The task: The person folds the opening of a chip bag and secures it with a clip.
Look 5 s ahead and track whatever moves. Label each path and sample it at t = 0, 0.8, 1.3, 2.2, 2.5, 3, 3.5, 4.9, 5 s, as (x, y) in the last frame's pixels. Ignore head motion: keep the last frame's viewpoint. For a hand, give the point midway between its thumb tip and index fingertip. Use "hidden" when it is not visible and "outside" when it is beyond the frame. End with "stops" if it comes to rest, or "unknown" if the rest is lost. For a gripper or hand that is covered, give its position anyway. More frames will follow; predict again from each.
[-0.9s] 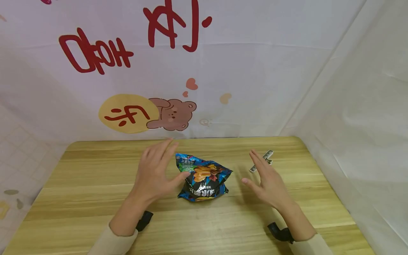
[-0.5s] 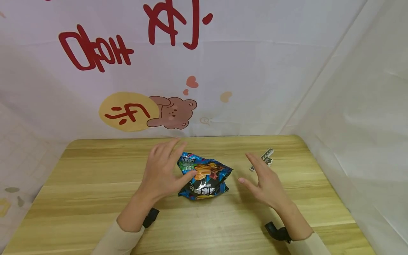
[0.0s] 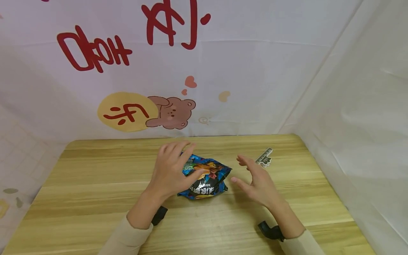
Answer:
left hand: (202, 160) (210, 161) (210, 162) (211, 162) (210, 161) stops
right hand: (236, 168) (226, 171) (225, 172) (228, 173) (229, 173) (230, 175) (228, 174) stops

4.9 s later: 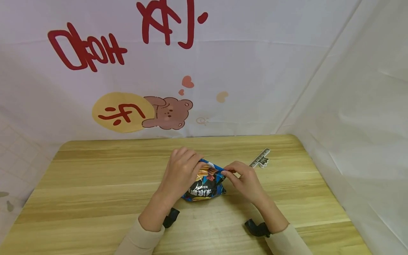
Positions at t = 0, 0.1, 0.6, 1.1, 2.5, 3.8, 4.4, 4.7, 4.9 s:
right hand: (223, 174) (223, 175) (222, 178) (223, 177) (246, 169) (263, 164) (263, 168) (263, 167) (262, 165)

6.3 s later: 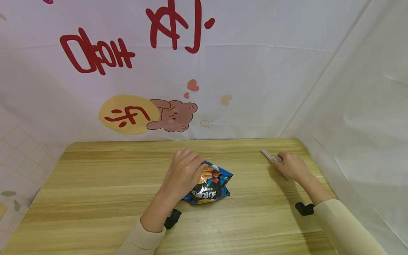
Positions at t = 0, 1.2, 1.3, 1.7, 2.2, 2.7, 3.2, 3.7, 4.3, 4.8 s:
metal bag clip: (272, 159) (271, 156) (270, 156) (265, 157) (257, 161) (247, 167) (239, 170) (233, 172) (223, 172) (219, 170)
right hand: (277, 160) (276, 157) (275, 158) (270, 159) (261, 163) (253, 169) (246, 173) (240, 173) (231, 174) (228, 173)

